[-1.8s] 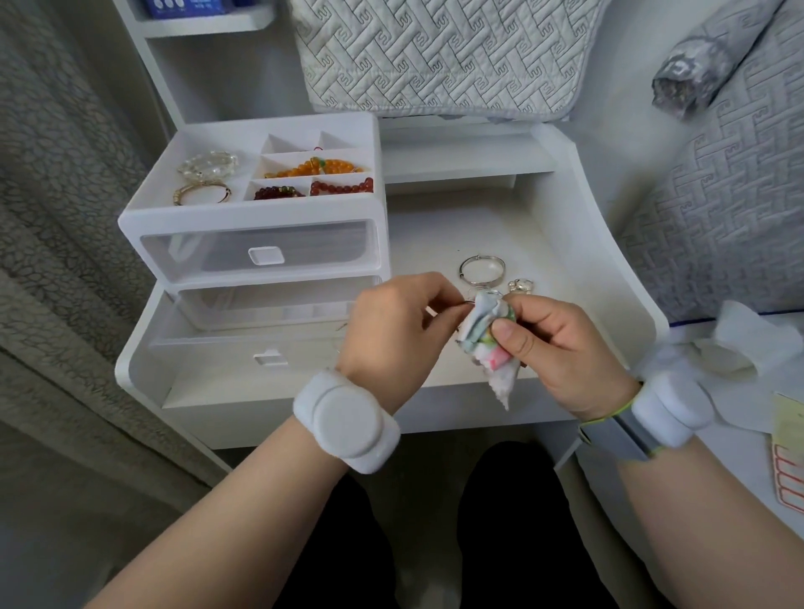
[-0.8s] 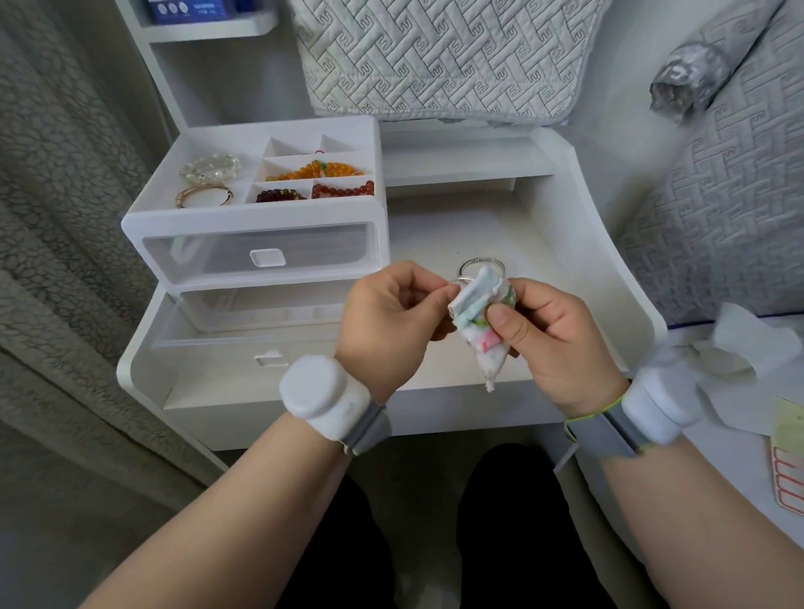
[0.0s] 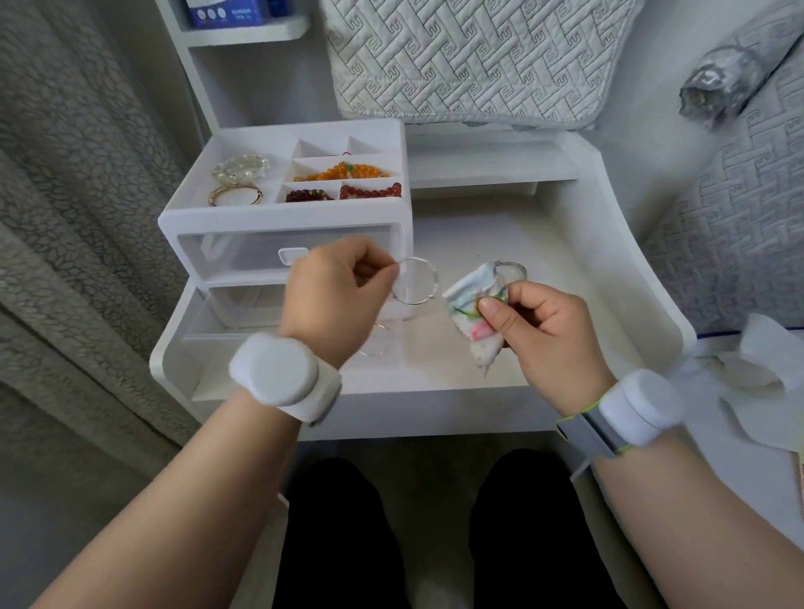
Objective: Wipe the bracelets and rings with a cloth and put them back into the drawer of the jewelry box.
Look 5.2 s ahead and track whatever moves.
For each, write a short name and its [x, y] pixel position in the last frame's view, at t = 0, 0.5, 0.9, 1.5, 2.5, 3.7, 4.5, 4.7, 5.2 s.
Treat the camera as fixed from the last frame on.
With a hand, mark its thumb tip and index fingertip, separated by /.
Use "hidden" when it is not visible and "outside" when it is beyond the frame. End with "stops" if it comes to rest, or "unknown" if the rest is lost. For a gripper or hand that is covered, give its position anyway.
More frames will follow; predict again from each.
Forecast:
pastel patterned cloth: [477, 311] [416, 348] [412, 349] [462, 324] [567, 337] [543, 340] [547, 337] [534, 334] [542, 323]
thin silver bangle: [413, 280] [327, 325] [328, 337] [358, 341] stops
left hand: [392, 266]/[394, 272] [327, 299]/[324, 308] [327, 312]/[324, 318] [395, 272]/[393, 283] [477, 309]/[471, 310] [511, 305]/[521, 308] [512, 314]/[523, 311] [514, 314]/[514, 314] [512, 303]/[513, 312]
right hand: [481, 300]/[475, 316] [416, 340]/[429, 357] [413, 341]/[417, 356] [468, 314]/[464, 330] [577, 327]/[571, 323] [549, 306]/[537, 340] [554, 303]/[546, 342] [550, 320]/[518, 311] [547, 302]/[537, 311]

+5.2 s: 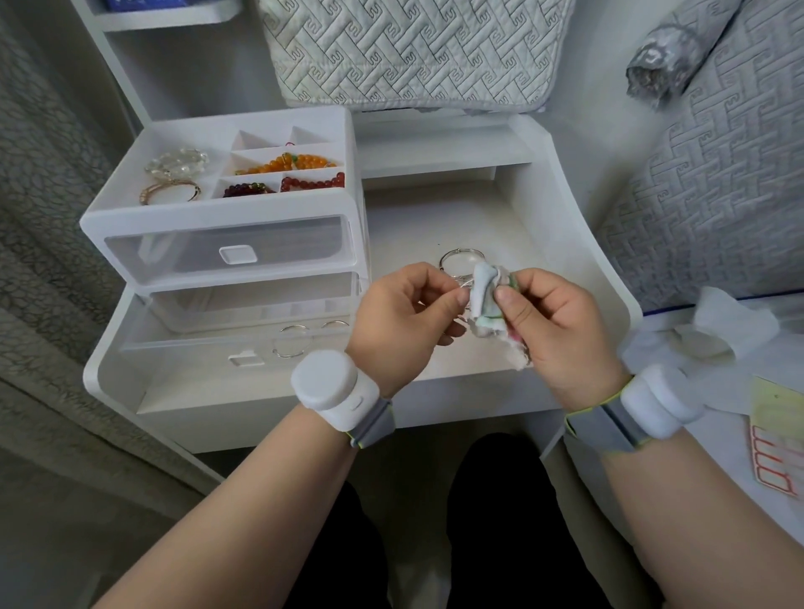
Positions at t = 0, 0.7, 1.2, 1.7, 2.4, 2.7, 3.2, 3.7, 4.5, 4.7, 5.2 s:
pastel patterned cloth: [491, 309] [498, 309] [470, 311] [472, 311] [467, 316] [477, 309] [482, 310] [496, 294] [480, 313] [491, 303] [472, 309]
thin silver bangle: [470, 301] [475, 300] hidden hidden [442, 291] [446, 293] [453, 295] [464, 297] hidden hidden hidden
left hand: [462, 291]/[462, 300] [471, 291]/[466, 298] [452, 301]/[468, 296] [454, 290]/[455, 298] [445, 291]/[448, 283] [454, 297]/[454, 297] [446, 286]/[452, 281] [455, 283]/[460, 284] [449, 292]/[464, 296] [465, 294]/[471, 299] [450, 300]/[460, 301]
right hand: [495, 288]/[486, 297] [497, 274]/[505, 315] [477, 294]/[479, 325] [490, 296]/[456, 290] [482, 310]/[454, 295] [494, 287]/[474, 304] [499, 309]/[468, 296] [510, 276]/[486, 296] [490, 292]/[469, 303] [482, 262]/[476, 305] [467, 311]/[457, 298]

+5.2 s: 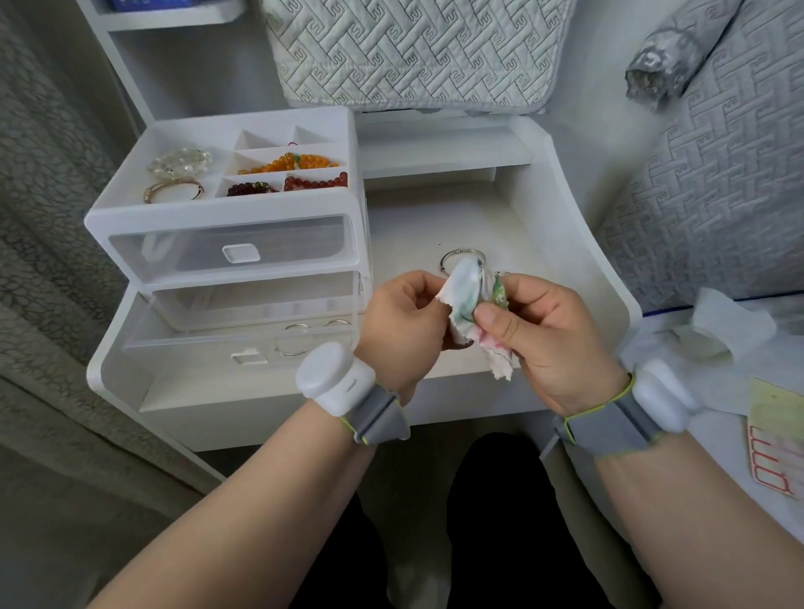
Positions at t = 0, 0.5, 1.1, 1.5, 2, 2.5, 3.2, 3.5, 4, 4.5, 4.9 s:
pastel patterned cloth: [475, 308] [490, 308] [495, 297] [481, 280] [501, 280] [492, 285] [435, 281] [393, 283] [328, 328] stops
thin silver bangle: hidden hidden [477, 296] [481, 294] [485, 291] [475, 287] [416, 278] [358, 275] [227, 313] [231, 325] [243, 341]
left hand: [452, 299]/[462, 300] [463, 289]/[463, 304] [461, 288]/[465, 294] [461, 283]/[465, 291] [471, 277]/[471, 290] [463, 278]/[465, 289] [405, 276]/[408, 266] [340, 271]/[341, 263] [206, 293]/[208, 296] [217, 297]/[209, 303] [235, 312]/[227, 320]
right hand: [470, 309]/[460, 296] [497, 279]/[473, 307] [507, 279]/[480, 298] [497, 286]/[465, 274] [509, 256]/[490, 281] [500, 272]/[483, 292] [431, 285]/[424, 299] [401, 271]/[415, 311] [325, 316]/[337, 340] [324, 322]/[324, 344] [329, 325]/[332, 346]

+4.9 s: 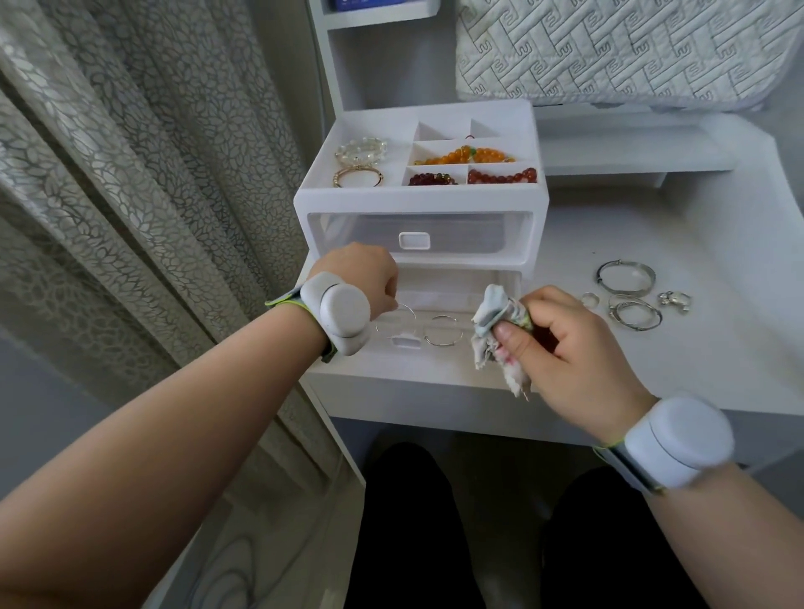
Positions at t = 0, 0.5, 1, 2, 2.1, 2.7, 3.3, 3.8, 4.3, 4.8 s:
pastel patterned cloth: [500, 331] [579, 310] [754, 329] [743, 349] [746, 351] [751, 349] [718, 312] [690, 329] [695, 362] [703, 353]
dark silver bangle: [637, 315] [637, 315] [637, 315] [688, 319] [690, 331] [700, 333] hidden hidden hidden hidden
left hand: [393, 296]/[387, 302] [443, 272]/[436, 276] [639, 303]/[636, 269] [664, 326]/[666, 326] [669, 334]/[671, 333] [637, 307]/[631, 308] [657, 286]/[668, 295] [627, 307]/[648, 309] [627, 323]/[651, 335] [654, 311]/[656, 320]
right hand: [498, 323]/[499, 345] [576, 303]/[573, 323] [755, 321]/[743, 345] [757, 345]/[735, 365] [762, 346]/[740, 366] [765, 340]/[742, 363] [732, 308]/[698, 330] [682, 331]/[660, 326] [727, 333]/[647, 352] [735, 329]/[657, 349]

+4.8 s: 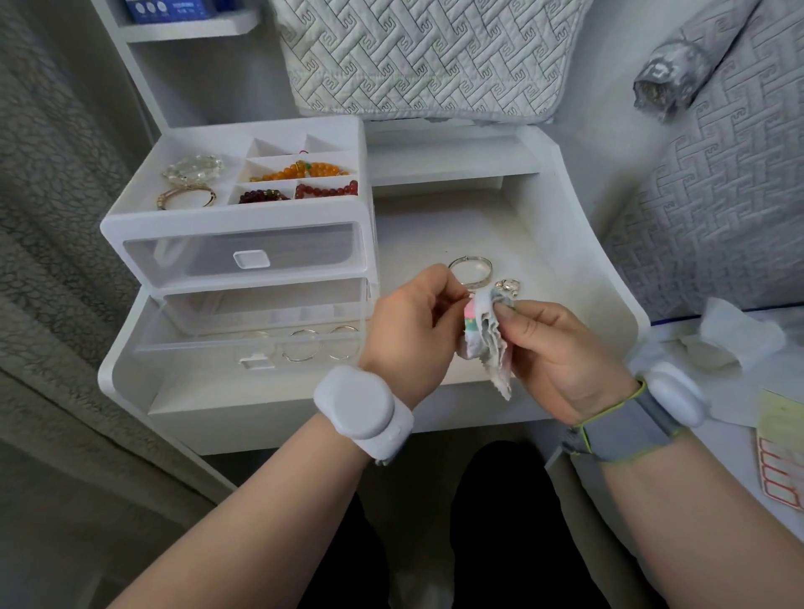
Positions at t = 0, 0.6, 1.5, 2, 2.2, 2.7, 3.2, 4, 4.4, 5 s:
pastel patterned cloth: [487, 333] [490, 330] [504, 351] [502, 334] [500, 326] [497, 327] [501, 318] [506, 322] [506, 292] [497, 297]
thin silver bangle: hidden hidden [479, 338] [481, 331] [478, 325] [479, 324] [486, 324] [491, 328] [482, 304] [473, 292]
left hand: [465, 301]/[465, 309] [460, 291]/[469, 298] [468, 308]/[466, 318] [467, 310]/[476, 314] [465, 304]/[475, 307] [457, 308]/[472, 314] [482, 303]/[478, 313] [485, 319]/[481, 321] [473, 301]/[470, 308] [460, 278]/[463, 290]
right hand: [496, 310]/[463, 334] [507, 312]/[467, 314] [490, 307]/[477, 338] [505, 310]/[473, 330] [504, 308]/[470, 319] [506, 312]/[467, 316] [511, 293]/[476, 307] [518, 300]/[482, 316] [517, 290]/[487, 290] [520, 280]/[480, 298]

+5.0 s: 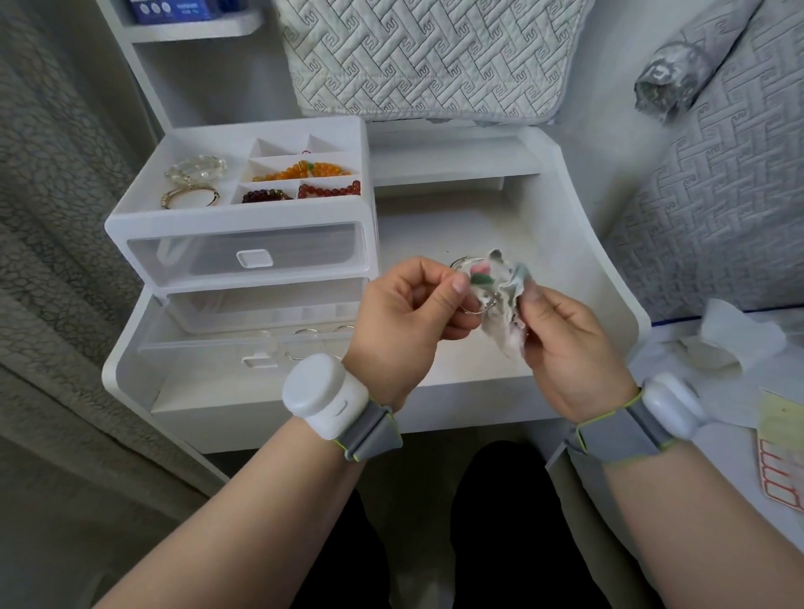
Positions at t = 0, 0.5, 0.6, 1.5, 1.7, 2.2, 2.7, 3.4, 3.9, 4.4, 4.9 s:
pastel patterned cloth: [499, 296] [512, 299] [506, 300] [508, 294] [490, 293] [405, 284] [318, 311] [305, 331] [304, 332] [352, 309] [396, 354]
thin silver bangle: [475, 291] [483, 301] [485, 307] [486, 301] [465, 296] [376, 298] [209, 303] [196, 345] [203, 351] hidden hidden
left hand: [462, 278]/[465, 290] [490, 305]/[490, 319] [473, 297]/[478, 310] [496, 308]/[486, 315] [451, 285]/[454, 290] [358, 274]/[366, 284] [189, 271]/[189, 275] [188, 308]/[177, 314] [192, 317]/[184, 328] [232, 326]/[218, 320] [246, 342]/[235, 336]
right hand: [521, 280]/[481, 298] [495, 289]/[512, 328] [499, 287]/[511, 327] [497, 288]/[505, 318] [489, 282]/[493, 318] [414, 265]/[429, 318] [322, 300]/[347, 334] [310, 324]/[329, 354] [308, 322]/[320, 352] [358, 291]/[347, 286] [364, 345]/[384, 360]

